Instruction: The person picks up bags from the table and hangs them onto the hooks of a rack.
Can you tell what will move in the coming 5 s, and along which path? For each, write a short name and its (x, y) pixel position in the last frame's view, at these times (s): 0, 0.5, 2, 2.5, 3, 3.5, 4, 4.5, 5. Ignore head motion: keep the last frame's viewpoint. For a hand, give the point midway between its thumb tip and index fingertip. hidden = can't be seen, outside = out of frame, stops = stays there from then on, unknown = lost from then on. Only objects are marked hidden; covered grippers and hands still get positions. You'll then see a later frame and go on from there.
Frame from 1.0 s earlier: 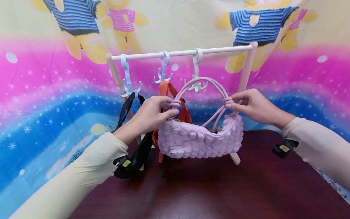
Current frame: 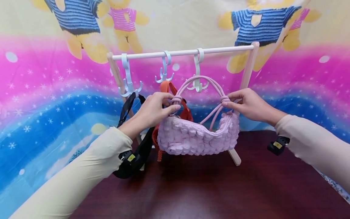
pink quilted handbag: (199, 136) (197, 138) (196, 142) (196, 144) (196, 145) stops
left hand: (181, 104) (181, 106) (183, 111) (182, 113) (182, 116) (182, 117) (183, 118) (184, 120) (185, 121)
right hand: (224, 102) (221, 106) (220, 111) (220, 113) (219, 115) (219, 116) (218, 118) stops

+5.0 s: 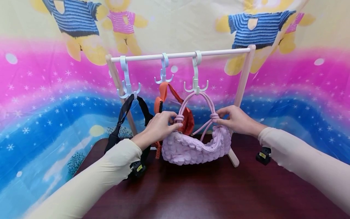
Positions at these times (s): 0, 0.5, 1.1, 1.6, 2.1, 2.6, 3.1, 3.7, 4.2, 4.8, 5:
left hand: (183, 122) (183, 122) (182, 121) (182, 120) (180, 119) (181, 118) (180, 118) (179, 117) stops

